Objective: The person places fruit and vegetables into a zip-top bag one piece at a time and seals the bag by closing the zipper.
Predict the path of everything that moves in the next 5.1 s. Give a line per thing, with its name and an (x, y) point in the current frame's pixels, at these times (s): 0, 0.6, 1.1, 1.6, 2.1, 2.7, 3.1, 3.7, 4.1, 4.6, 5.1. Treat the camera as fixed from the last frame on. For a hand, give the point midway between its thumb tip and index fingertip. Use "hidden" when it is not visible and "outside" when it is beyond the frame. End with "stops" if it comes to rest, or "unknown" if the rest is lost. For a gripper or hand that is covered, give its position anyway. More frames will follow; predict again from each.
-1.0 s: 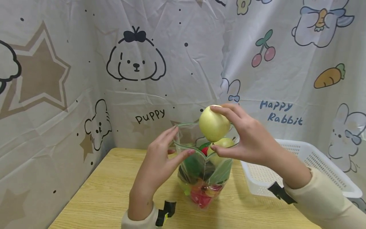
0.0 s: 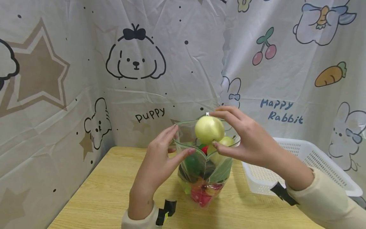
pale yellow pear: (209, 130) (193, 142) (193, 142) (190, 141) (187, 147) (183, 154) (183, 167) (197, 162) (208, 163) (215, 167) (213, 165)
clear zip-top bag of produce: (205, 164) (205, 163) (204, 163) (203, 161) (199, 158) (198, 159) (198, 161) (203, 163) (205, 165) (206, 169) (204, 169)
left hand: (183, 136) (182, 136) (180, 133) (181, 132) (191, 137) (160, 124) (170, 131) (169, 132) (182, 133) (190, 137) (186, 136)
right hand: (207, 130) (208, 139) (199, 158) (215, 144) (217, 142) (222, 141) (225, 141) (238, 127) (239, 125) (191, 136) (202, 131)

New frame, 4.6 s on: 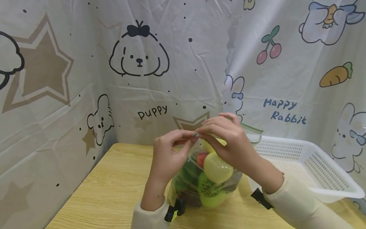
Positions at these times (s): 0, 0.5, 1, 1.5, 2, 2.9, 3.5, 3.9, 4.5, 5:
pale yellow pear: (218, 167) (216, 164) (216, 166) (219, 172) (218, 171) (212, 179) (205, 159) (200, 150) (191, 156) (194, 164)
clear zip-top bag of produce: (208, 169) (206, 168) (207, 169) (211, 173) (210, 173) (219, 176) (213, 167) (215, 165) (209, 164) (210, 169)
left hand: (193, 136) (189, 135) (191, 141) (200, 145) (200, 145) (196, 139) (197, 144) (195, 140) (183, 130) (193, 139)
right hand: (194, 135) (205, 130) (205, 134) (212, 140) (214, 140) (239, 168) (224, 152) (220, 147) (234, 138) (241, 133)

